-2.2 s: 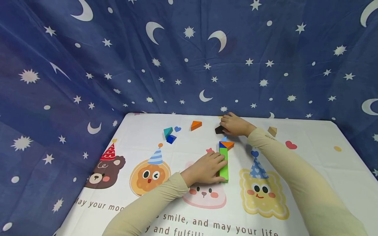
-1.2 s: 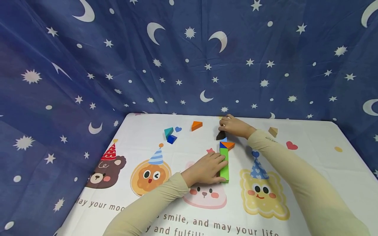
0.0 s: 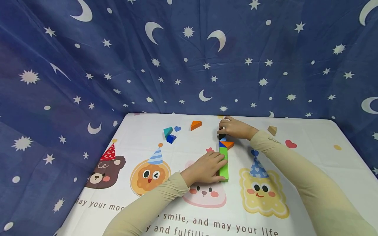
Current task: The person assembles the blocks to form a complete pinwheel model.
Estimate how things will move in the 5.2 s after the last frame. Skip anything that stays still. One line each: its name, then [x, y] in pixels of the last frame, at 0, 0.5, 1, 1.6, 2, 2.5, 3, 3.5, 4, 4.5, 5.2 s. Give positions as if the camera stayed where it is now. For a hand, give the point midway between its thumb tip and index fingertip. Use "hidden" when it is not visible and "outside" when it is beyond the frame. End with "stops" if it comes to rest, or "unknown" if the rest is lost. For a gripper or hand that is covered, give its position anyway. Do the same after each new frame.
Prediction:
tan wooden triangular block: [272, 130] [272, 130] [272, 130] [272, 130] [272, 130] [272, 130] [272, 130] [272, 130] [264, 131] [261, 131] [254, 130]
right hand: [220, 133] [220, 134] [220, 135] [221, 136] [221, 137] [228, 132] [258, 129] [274, 131] [265, 131] [262, 132] [257, 128]

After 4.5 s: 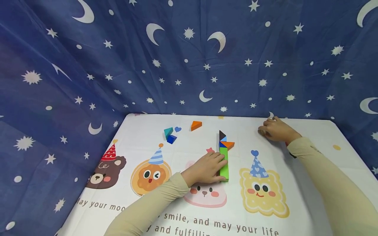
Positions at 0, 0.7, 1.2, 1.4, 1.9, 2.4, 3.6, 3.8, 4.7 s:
tan wooden triangular block: [261, 131] [254, 131] [246, 130] [248, 129] [252, 131] [236, 126] [212, 129] stops
right hand: [262, 132] [257, 129] [249, 127] [250, 127] [253, 130] [237, 125] [214, 126] [218, 125] [228, 145]

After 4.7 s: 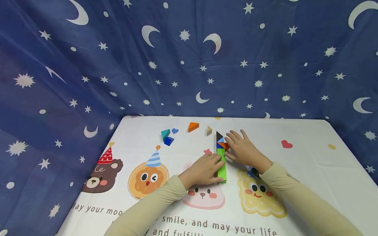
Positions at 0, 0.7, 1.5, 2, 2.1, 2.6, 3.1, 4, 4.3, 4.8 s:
tan wooden triangular block: [209, 130] [209, 130] [209, 130] [209, 130] [209, 130] [209, 130] [209, 131] [211, 138] [213, 140] [214, 140]
left hand: [223, 173] [223, 173] [219, 163] [217, 161] [217, 160] [214, 154] [207, 132] [210, 136] [210, 140] [213, 140]
right hand: [225, 146] [226, 150] [221, 164] [220, 168] stops

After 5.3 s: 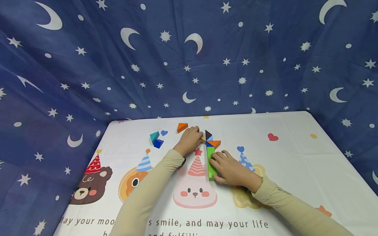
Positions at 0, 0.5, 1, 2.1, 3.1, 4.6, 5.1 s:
orange triangular block: [182, 127] [182, 127] [182, 127] [182, 127] [184, 126] [190, 143] [198, 142]
left hand: [202, 139] [202, 138] [202, 138] [201, 137] [184, 125] [187, 142] [194, 141]

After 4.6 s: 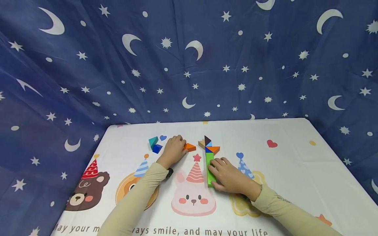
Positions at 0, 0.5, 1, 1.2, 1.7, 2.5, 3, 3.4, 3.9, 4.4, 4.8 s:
orange triangular block: [190, 147] [197, 147] stops
dark blue triangular block: [157, 148] [157, 148] [157, 148] [157, 148] [157, 148] [157, 148] [157, 148] [157, 147] [159, 151] [169, 155] [173, 156]
left hand: [186, 147] [193, 146] [195, 145] [197, 144] [198, 144] [192, 143] [164, 142] [156, 145] [158, 150] [169, 155] [176, 154]

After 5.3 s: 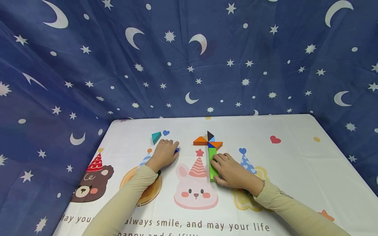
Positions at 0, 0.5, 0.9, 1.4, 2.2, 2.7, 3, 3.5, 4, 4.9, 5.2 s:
dark blue triangular block: [177, 151] [181, 152] [180, 152] [181, 154] [193, 152] [201, 150] [202, 150] [196, 149] stops
left hand: [177, 149] [180, 151] [179, 150] [177, 150] [189, 151] [198, 152] [199, 152] [189, 149] [160, 129] [153, 138] [156, 141]

